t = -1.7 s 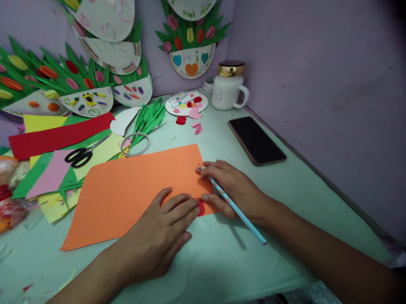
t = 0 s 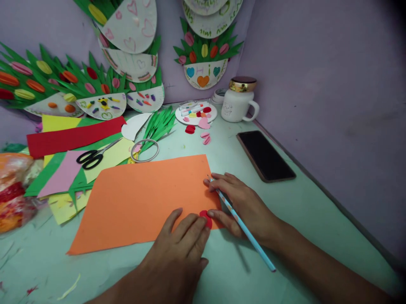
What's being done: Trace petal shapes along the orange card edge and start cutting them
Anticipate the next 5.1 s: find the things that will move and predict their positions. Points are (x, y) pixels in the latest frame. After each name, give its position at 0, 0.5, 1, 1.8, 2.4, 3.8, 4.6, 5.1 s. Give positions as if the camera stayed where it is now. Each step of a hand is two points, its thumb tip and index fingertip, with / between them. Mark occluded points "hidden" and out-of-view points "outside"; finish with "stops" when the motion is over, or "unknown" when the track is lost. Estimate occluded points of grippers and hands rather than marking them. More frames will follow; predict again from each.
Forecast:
light blue pencil: (240, 223) (266, 211) (253, 194) (257, 195) (243, 186) (238, 181) (246, 191) (250, 192)
left hand: (204, 259)/(212, 230) (206, 257)/(212, 231) (211, 256)/(211, 232) (211, 258)/(210, 234) (206, 243)/(210, 233) (202, 238)/(208, 229) (203, 241)/(209, 233) (204, 241)/(208, 233)
right hand: (212, 212)/(206, 191) (228, 188)/(221, 180) (216, 186)/(208, 186) (213, 187)/(207, 188) (210, 197)/(206, 208) (206, 200)/(205, 214) (211, 200)/(205, 215) (212, 200)/(210, 220)

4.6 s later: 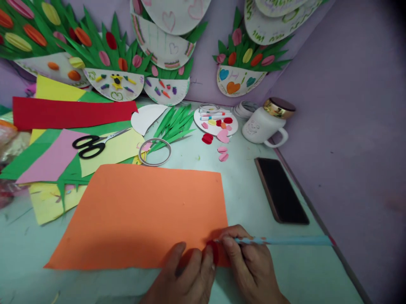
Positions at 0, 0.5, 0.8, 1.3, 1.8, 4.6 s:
light blue pencil: (273, 241) (277, 244) (277, 246) (276, 250) (270, 248) (251, 274)
left hand: (207, 277)/(212, 265) (207, 276)/(211, 264) (215, 289)/(213, 264) (216, 295)/(215, 261) (215, 300)/(217, 261) (213, 238)/(214, 230)
right hand: (228, 237)/(216, 250) (229, 238)/(221, 258) (231, 241)/(222, 260) (232, 247)/(227, 270) (231, 252)/(227, 272) (221, 256)/(215, 254)

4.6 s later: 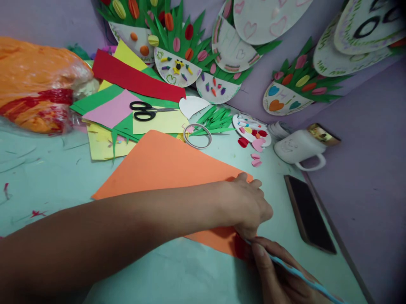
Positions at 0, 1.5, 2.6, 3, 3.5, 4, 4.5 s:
light blue pencil: (294, 271) (314, 287) (333, 284) outside (271, 283) (273, 278) (267, 273)
red paper petal template: (240, 246) (239, 246) (240, 244) (240, 244) (235, 243) (228, 236) (228, 236)
left hand: (243, 231)/(244, 223) (244, 234)/(246, 221) (247, 236)/(243, 218) (249, 237)/(243, 217) (243, 239)/(243, 213) (235, 232)/(234, 207) (236, 232)/(235, 205)
right hand: (255, 248)/(248, 244) (252, 249)/(243, 250) (257, 255)/(248, 270) (302, 253)/(287, 240) (263, 248)/(253, 229) (266, 252)/(256, 226) (264, 250)/(253, 221)

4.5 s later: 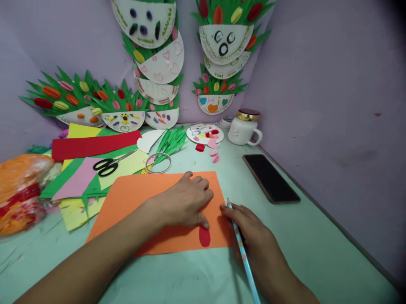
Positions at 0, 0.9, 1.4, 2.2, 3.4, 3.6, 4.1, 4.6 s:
light blue pencil: (243, 252) (263, 255) (263, 259) (260, 261) (248, 247) (271, 242) (301, 193) (258, 193)
red paper petal template: (204, 236) (217, 232) stops
left hand: (210, 230)/(203, 207) (221, 221)/(213, 207) (222, 221)/(213, 207) (221, 220)/(213, 206) (213, 263)/(222, 238) (215, 264)/(222, 238) (222, 258)/(219, 240) (214, 245)/(218, 241)
right hand: (238, 233)/(220, 212) (233, 232)/(224, 229) (228, 230)/(223, 233) (225, 231)/(223, 235) (226, 227)/(226, 233) (235, 215)/(230, 217) (243, 197)/(235, 201) (224, 202)/(219, 206)

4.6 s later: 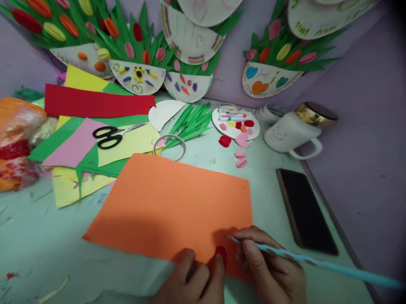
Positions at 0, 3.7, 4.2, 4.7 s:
light blue pencil: (311, 262) (297, 256) (299, 259) (297, 266)
right hand: (245, 240)/(237, 241) (235, 245)/(224, 252) (235, 248)/(225, 252) (239, 251)/(227, 259)

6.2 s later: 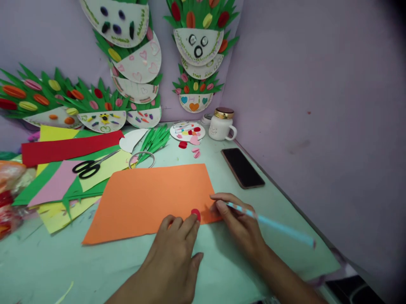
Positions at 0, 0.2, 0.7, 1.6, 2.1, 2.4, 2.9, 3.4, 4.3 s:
light blue pencil: (261, 220) (235, 249) (227, 237) (225, 221) (223, 221) (224, 221) (226, 221) (233, 214) (236, 237)
left hand: (199, 250)/(203, 222) (200, 253)/(203, 227) (190, 208)/(190, 201) (195, 211)/(199, 204) (195, 214)/(199, 204) (196, 213)/(198, 204) (195, 212)/(198, 206) (195, 214)/(196, 206) (199, 213)/(195, 204)
right hand: (216, 202)/(207, 206) (210, 219)/(199, 218) (205, 218)/(201, 223) (196, 218)/(196, 218) (194, 218)/(196, 218) (195, 219)/(197, 219) (193, 221)/(197, 224) (198, 221)/(202, 229) (212, 207)/(208, 198)

